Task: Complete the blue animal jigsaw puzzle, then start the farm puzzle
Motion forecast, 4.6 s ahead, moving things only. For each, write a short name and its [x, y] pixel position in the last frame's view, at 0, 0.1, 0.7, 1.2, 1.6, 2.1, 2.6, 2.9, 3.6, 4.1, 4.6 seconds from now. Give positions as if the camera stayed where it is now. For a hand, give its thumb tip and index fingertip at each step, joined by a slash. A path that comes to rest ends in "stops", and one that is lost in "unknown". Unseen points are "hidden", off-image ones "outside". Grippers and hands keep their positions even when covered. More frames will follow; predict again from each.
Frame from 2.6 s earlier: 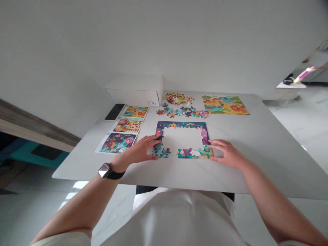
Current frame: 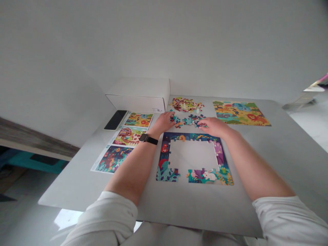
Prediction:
teal and orange edge piece: hidden hidden hidden hidden hidden hidden hidden hidden [209, 123] [206, 122] [201, 120]
left hand: [174, 122]/[174, 115] [171, 120]/[171, 113] [179, 128]/[180, 121] [171, 121]/[175, 119] [174, 126]/[176, 119] [174, 126]/[176, 121] [170, 121]/[172, 115] [180, 127]/[182, 123] [185, 129]/[185, 126] [182, 127]/[183, 125] [182, 127]/[183, 125]
right hand: [199, 128]/[197, 126] [199, 128]/[197, 126] [194, 130]/[190, 125] [198, 126]/[195, 124] [200, 125]/[198, 125] [200, 125]/[199, 124] [199, 126]/[197, 124] [198, 126]/[192, 123] [211, 120]/[206, 117] [208, 126]/[207, 120] [203, 122]/[203, 112]

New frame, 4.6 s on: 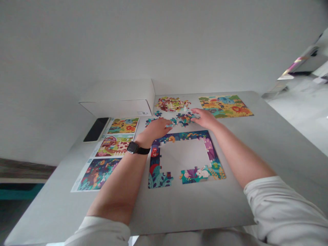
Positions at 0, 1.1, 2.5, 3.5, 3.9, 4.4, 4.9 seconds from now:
teal and orange edge piece: [190, 118] [190, 118] [186, 158] [175, 178] [174, 178] [177, 179] [179, 179]
left hand: [171, 127]/[172, 125] [169, 125]/[171, 123] [181, 163]/[180, 151] [166, 170]/[166, 168] [167, 170]/[167, 167] [173, 181]/[173, 173] [173, 181]/[173, 172]
right hand: [191, 119]/[190, 110] [191, 121]/[189, 114] [191, 159]/[186, 145] [184, 180]/[179, 177] [183, 180]/[178, 178] [182, 180]/[177, 178] [185, 178]/[181, 177]

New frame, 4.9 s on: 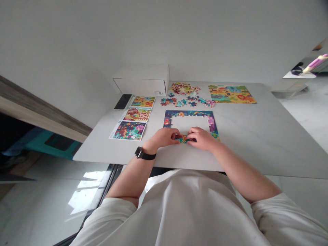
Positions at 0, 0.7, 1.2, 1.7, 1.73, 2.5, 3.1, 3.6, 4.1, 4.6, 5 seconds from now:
pink flower puzzle piece: [211, 104] [211, 104] [211, 104] [211, 104] [211, 104] [211, 104] [212, 104] [203, 104] [202, 103] [201, 102] [201, 96]
left hand: [178, 142]/[179, 137] [168, 126]/[166, 116] [173, 116]/[175, 112] [174, 116]/[175, 113] [174, 116]/[175, 113] [165, 106]/[166, 113] [165, 110]/[166, 106] [167, 111]/[166, 105] [168, 111]/[168, 107] [169, 111]/[168, 107] [171, 109]/[170, 108]
right hand: [188, 142]/[185, 141] [213, 118]/[209, 116] [211, 116]/[208, 112] [211, 117]/[207, 114] [211, 117]/[207, 114] [216, 115]/[216, 106] [212, 106]/[212, 102] [203, 106]/[202, 104] [199, 104]/[201, 101] [200, 103]/[201, 100] [202, 100]/[202, 90]

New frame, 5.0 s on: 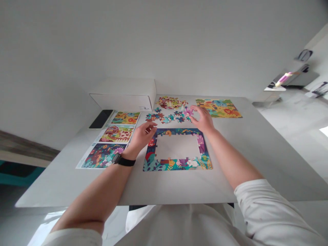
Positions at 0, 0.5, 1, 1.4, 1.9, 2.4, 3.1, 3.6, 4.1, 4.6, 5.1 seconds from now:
pink flower puzzle piece: [189, 113] [189, 130] [186, 134] [189, 136] [194, 136] stops
left hand: [156, 128]/[156, 126] [186, 132]/[182, 127] [184, 136]/[179, 132] [187, 137]/[181, 134] [186, 142]/[187, 136] [191, 153]/[196, 147] [193, 156]/[197, 147] [191, 155]/[194, 146] [192, 155]/[194, 147] [158, 124]/[155, 133] [152, 127]/[151, 126]
right hand: [190, 116]/[189, 107] [192, 135]/[189, 124] [210, 129]/[203, 123] [194, 141]/[193, 137] [199, 138]/[196, 136] [196, 140]/[194, 139] [196, 140]/[194, 139] [205, 136]/[197, 138] [204, 137]/[196, 139] [201, 135]/[197, 135] [200, 129]/[199, 125]

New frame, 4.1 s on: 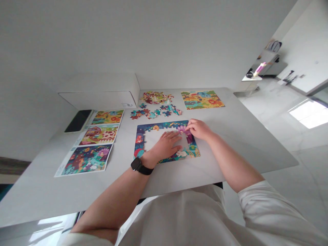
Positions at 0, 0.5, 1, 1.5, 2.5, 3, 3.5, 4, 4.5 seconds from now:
teal and pink puzzle piece: hidden [178, 113] [178, 113] [179, 112] [175, 129] [174, 129] [174, 130] [173, 132] [176, 133]
left hand: [181, 147]/[182, 139] [142, 119]/[141, 129] [136, 123]/[136, 123] [143, 125]/[139, 119] [168, 130]/[165, 134] [169, 131]/[167, 136] [170, 131]/[168, 138] [173, 136]/[173, 129] [173, 137]/[175, 130]
right hand: [191, 129]/[184, 132] [188, 127]/[184, 127] [187, 122]/[186, 118] [179, 116]/[180, 111] [181, 133]/[176, 123] [180, 134]/[177, 123] [182, 134]/[180, 129] [182, 134]/[180, 130] [188, 123]/[186, 126]

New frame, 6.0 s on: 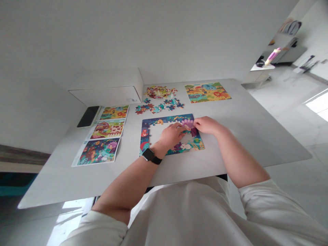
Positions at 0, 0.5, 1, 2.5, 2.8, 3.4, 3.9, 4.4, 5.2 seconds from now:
teal puzzle piece: hidden hidden hidden [156, 109] [156, 109] [156, 109] [155, 109] [153, 107] [181, 125]
left hand: [183, 133]/[188, 130] [183, 135]/[186, 132] [183, 137]/[185, 135] [141, 112]/[143, 112] [150, 112]/[149, 108] [155, 113]/[153, 106] [155, 113]/[152, 108] [155, 113]/[153, 104] [176, 130]/[184, 118]
right hand: [195, 125]/[195, 128] [189, 130]/[190, 131] [188, 131]/[188, 131] [192, 123]/[191, 125] [192, 124]/[190, 125] [192, 124]/[189, 125] [192, 125]/[189, 125] [192, 124]/[189, 125] [185, 123]/[185, 122]

